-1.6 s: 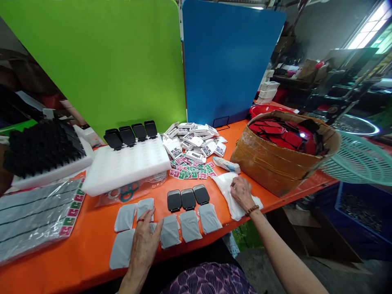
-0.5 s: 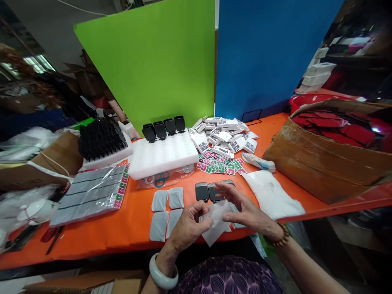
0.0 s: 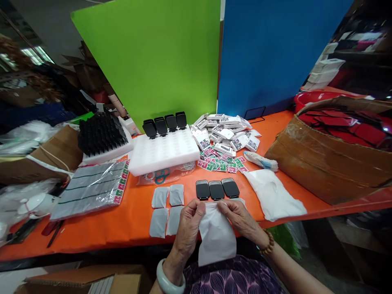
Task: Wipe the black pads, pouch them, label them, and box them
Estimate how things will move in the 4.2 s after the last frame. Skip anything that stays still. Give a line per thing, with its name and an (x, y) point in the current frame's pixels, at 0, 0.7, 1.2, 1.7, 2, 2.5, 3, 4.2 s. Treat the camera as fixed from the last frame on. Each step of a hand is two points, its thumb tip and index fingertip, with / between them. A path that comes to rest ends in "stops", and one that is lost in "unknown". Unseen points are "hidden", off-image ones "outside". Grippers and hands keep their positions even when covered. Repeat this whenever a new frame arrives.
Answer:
black pad: (203, 189) (203, 189) (201, 191) (203, 187) (210, 201) (218, 204) (217, 212) (197, 210)
translucent white pouch: (216, 234) (194, 222) (195, 222) (197, 219) (203, 217) (210, 215) (212, 206) (197, 210)
left hand: (206, 203)/(205, 213) (190, 222)/(192, 225) (191, 222)/(193, 223) (193, 220)/(196, 221) (204, 218)/(207, 221) (212, 212)/(211, 217) (192, 200)/(189, 195) (192, 203)/(186, 200)
right hand: (218, 204)/(224, 218) (207, 197)/(200, 182) (204, 195)/(200, 183) (203, 185)/(205, 182) (210, 200)/(212, 197) (214, 210)/(211, 201) (213, 190)/(219, 200) (196, 202)/(198, 193)

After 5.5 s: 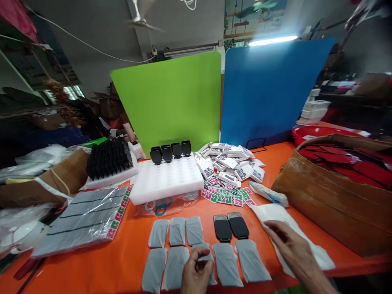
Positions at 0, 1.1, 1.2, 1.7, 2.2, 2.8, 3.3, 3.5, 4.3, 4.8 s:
translucent white pouch: hidden hidden hidden hidden (274, 220) (280, 221) (239, 261) (239, 276) (233, 293) outside
left hand: (213, 258)/(209, 254) (244, 259)/(237, 254) (243, 259)/(235, 253) (238, 256)/(231, 250) (238, 259)/(232, 252) (243, 244)/(242, 238) (235, 258)/(234, 258) (233, 271)/(233, 270) (219, 255)/(220, 269) (210, 253)/(211, 267)
right hand: (265, 227)/(264, 225) (279, 220)/(279, 222) (281, 220)/(280, 224) (295, 216)/(294, 219) (282, 217)/(278, 218) (287, 237)/(287, 240) (242, 257)/(243, 229) (237, 265)/(230, 248) (232, 264)/(236, 276) (231, 262)/(239, 280)

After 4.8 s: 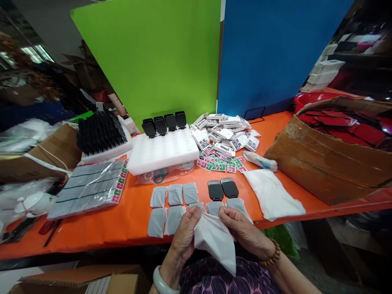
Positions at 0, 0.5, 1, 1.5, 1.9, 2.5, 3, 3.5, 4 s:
black pad: (216, 189) (213, 190) (214, 190) (223, 210) (225, 229) (223, 225) (225, 233) (217, 223) (209, 214)
translucent white pouch: (216, 238) (206, 229) (208, 230) (217, 230) (223, 227) (220, 217) (223, 223) (217, 217) (209, 214)
left hand: (202, 208)/(203, 218) (205, 222)/(207, 226) (206, 222)/(208, 223) (219, 225)/(220, 229) (225, 225)/(225, 232) (214, 231)/(212, 218) (212, 220)/(211, 225) (216, 225)/(215, 221) (207, 209)/(203, 205)
right hand: (220, 213)/(226, 225) (220, 197)/(212, 182) (217, 190)/(215, 182) (222, 210)/(226, 205) (224, 233)/(221, 203) (223, 204)/(223, 211) (224, 196)/(224, 205) (221, 203)/(219, 192) (209, 209)/(208, 198)

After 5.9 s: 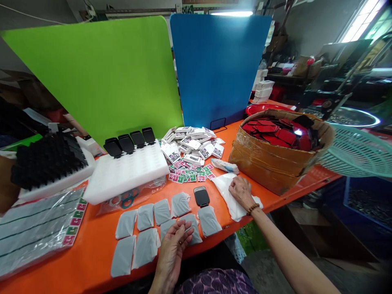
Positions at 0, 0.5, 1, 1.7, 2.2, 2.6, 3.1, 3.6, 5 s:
black pad: (202, 196) (202, 196) (202, 196) (202, 196) (202, 196) (202, 196) (202, 196) (202, 196) (205, 226)
translucent white pouch: (228, 188) (210, 203) (192, 225) (198, 249) (199, 247) (198, 248) (194, 248) (190, 248) (200, 257)
left hand: (186, 226)/(183, 222) (199, 220)/(195, 210) (189, 228)/(193, 225) (191, 228)/(192, 230) (193, 236)/(190, 243) (192, 234)/(187, 244) (189, 236)/(184, 242) (189, 239)/(182, 248) (205, 241)/(206, 247)
right hand: (233, 186)/(232, 187) (217, 214)/(216, 218) (200, 224)/(199, 207) (197, 228)/(199, 224) (199, 238)/(204, 242) (201, 228)/(206, 240) (197, 228)/(202, 240) (198, 213)/(198, 208) (201, 233)/(199, 225)

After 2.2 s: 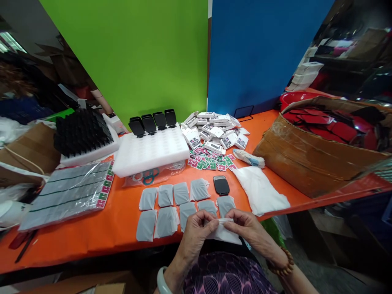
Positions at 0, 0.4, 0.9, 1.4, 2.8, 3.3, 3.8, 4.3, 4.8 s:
black pad: (221, 185) (221, 185) (221, 185) (221, 185) (235, 213) (229, 230) (215, 212) (206, 215) (212, 222)
translucent white pouch: (224, 231) (224, 232) (218, 231) (213, 230) (227, 240) (226, 225) (215, 212) (202, 205) (208, 218)
left hand: (219, 220)/(213, 226) (218, 218)/(210, 226) (215, 219)/(207, 223) (212, 221)/(205, 229) (233, 227)/(234, 232) (225, 222)/(225, 225) (214, 222)/(215, 220) (203, 212)/(202, 214) (214, 222)/(213, 217)
right hand: (224, 223)/(226, 227) (229, 214)/(231, 226) (223, 213)/(225, 225) (220, 199)/(219, 194) (229, 219)/(227, 211) (226, 219)/(223, 219) (222, 193)/(218, 203) (213, 223)/(214, 208) (211, 221)/(204, 209)

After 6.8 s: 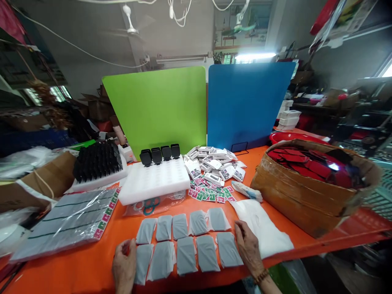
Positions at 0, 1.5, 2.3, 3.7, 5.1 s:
left hand: (132, 239)/(130, 242) (138, 235)/(136, 238) (138, 234)/(136, 236) (192, 259)/(191, 262) (191, 263)/(191, 265)
right hand: (236, 224)/(234, 223) (236, 228)/(233, 227) (236, 227)/(232, 228) (229, 190)/(231, 190) (233, 181)/(233, 181)

